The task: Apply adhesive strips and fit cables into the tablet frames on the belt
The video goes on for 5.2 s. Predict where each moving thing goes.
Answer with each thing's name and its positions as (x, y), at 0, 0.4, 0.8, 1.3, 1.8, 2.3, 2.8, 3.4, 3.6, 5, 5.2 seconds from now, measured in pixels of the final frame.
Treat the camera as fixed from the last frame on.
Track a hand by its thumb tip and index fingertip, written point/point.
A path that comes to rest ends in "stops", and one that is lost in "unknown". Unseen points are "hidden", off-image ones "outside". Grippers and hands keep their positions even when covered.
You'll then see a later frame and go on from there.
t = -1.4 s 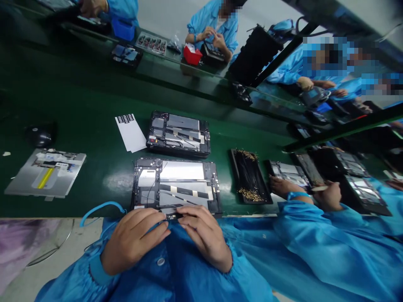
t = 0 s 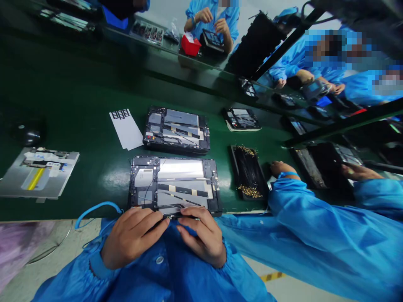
black tablet frame with silver panel: (173, 184) (173, 184) (173, 184) (173, 184) (173, 184) (173, 184) (173, 184) (173, 184) (173, 184) (173, 189) (180, 152)
left hand: (154, 228)/(168, 223) (153, 228)/(168, 223) (156, 230)/(168, 225) (123, 127)/(114, 108) (125, 133)/(110, 108) (123, 119)/(110, 102) (184, 227)/(196, 219) (206, 230)/(205, 220) (206, 232)/(205, 217) (154, 219)/(136, 180) (160, 177)/(141, 132)
right hand: (180, 227)/(178, 221) (181, 228)/(174, 222) (180, 229)/(173, 222) (134, 129)/(132, 130) (119, 121)/(119, 123) (178, 150)/(181, 148) (219, 217)/(211, 212) (215, 217)/(207, 210) (215, 216)/(207, 210) (212, 216)/(214, 199) (214, 182)/(219, 163)

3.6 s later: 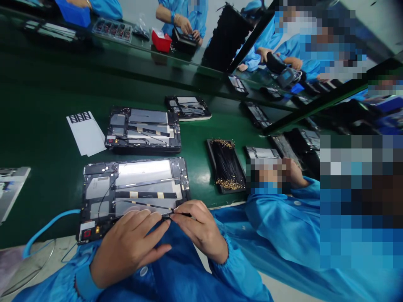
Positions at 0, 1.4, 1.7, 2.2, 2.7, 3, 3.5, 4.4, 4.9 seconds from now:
black tablet frame with silver panel: (135, 194) (139, 197) (139, 158) (142, 129) stops
black tablet frame with silver panel: (188, 107) (188, 107) (188, 107) (188, 107) (147, 91) (136, 72) (129, 201) (146, 188) (146, 188)
left hand: (167, 242)/(168, 224) (112, 235)/(84, 196) (110, 189)/(77, 143) (85, 133)/(72, 110) (76, 135)/(73, 126) (86, 148)/(51, 105) (79, 244)/(62, 213) (79, 142)/(48, 116) (61, 124)/(49, 111)
right hand: (179, 222)/(169, 216) (182, 220)/(180, 202) (180, 184)/(181, 164) (185, 98)/(186, 98) (169, 94)/(170, 97) (179, 89)/(178, 91) (178, 189)/(182, 168) (62, 134)/(66, 131) (99, 192)/(98, 187)

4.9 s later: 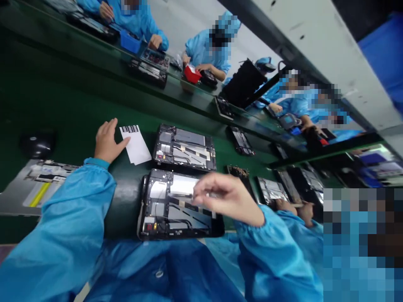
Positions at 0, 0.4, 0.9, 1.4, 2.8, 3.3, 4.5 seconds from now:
left hand: (129, 133)/(116, 119) (162, 232)/(170, 224) (173, 249)/(176, 240) (168, 238)/(175, 234) (170, 239)/(179, 237) (171, 237)/(179, 236) (130, 145)/(121, 125)
right hand: (195, 201)/(194, 197) (196, 246)/(190, 244) (186, 238)/(181, 236) (188, 238)/(182, 235) (190, 240)/(186, 233) (188, 242)/(183, 237) (128, 137)/(129, 134)

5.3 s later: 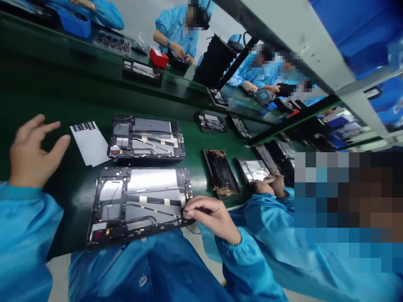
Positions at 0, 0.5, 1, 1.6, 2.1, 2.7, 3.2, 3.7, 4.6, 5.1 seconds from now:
black tablet frame with silver panel: (142, 204) (142, 204) (142, 204) (142, 204) (145, 202) (145, 136) (143, 137) (143, 137) (143, 137) (145, 116)
black tablet frame with silver panel: (210, 122) (210, 122) (210, 122) (210, 122) (210, 122) (210, 122) (196, 109) (184, 97) (148, 199) (148, 199)
stack of black tablet frames: (147, 141) (147, 141) (147, 141) (147, 141) (147, 141) (147, 141) (147, 141) (147, 141) (147, 141) (145, 120)
left hand: (69, 140)/(60, 124) (171, 242)/(175, 237) (176, 240)/(177, 230) (176, 238)/(177, 227) (106, 225)/(90, 196) (110, 140)/(99, 121) unknown
right hand: (187, 215)/(185, 213) (186, 228)/(180, 225) (186, 228)/(180, 223) (185, 234)/(179, 228) (184, 228)/(188, 206) (174, 160)/(177, 141) unknown

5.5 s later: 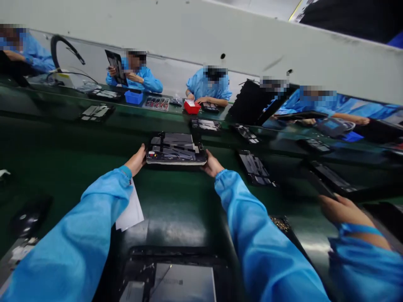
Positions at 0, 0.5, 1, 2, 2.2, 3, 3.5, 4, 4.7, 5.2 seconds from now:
black tablet frame with silver panel: (176, 147) (107, 148) stops
stack of black tablet frames: (176, 150) (107, 152) stops
right hand: (207, 147)/(201, 152) (146, 205)/(145, 206) (137, 196)/(137, 199) outside outside outside outside outside (143, 194)/(142, 196) (184, 245)/(188, 243)

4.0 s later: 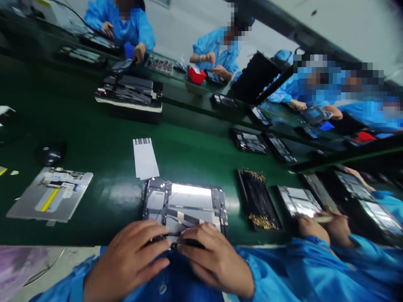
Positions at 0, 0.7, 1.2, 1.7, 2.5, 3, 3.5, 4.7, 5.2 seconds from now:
black tablet frame with silver panel: (184, 210) (184, 210) (184, 210) (184, 210) (184, 210) (184, 210) (180, 210) (187, 154) (187, 154)
black tablet frame with silver panel: (249, 141) (249, 141) (249, 141) (249, 141) (249, 141) (249, 141) (249, 141) (205, 130) (195, 120)
left hand: (160, 244)/(167, 232) (143, 154)/(139, 138) (145, 147)/(146, 140) unknown
right hand: (190, 253)/(176, 243) (149, 145)/(148, 146) (199, 157)/(200, 159) (229, 260)/(221, 256) (225, 254)/(215, 248) (223, 260)/(221, 251) (223, 249)/(233, 222) (221, 129)/(223, 129) (215, 126)/(214, 130)

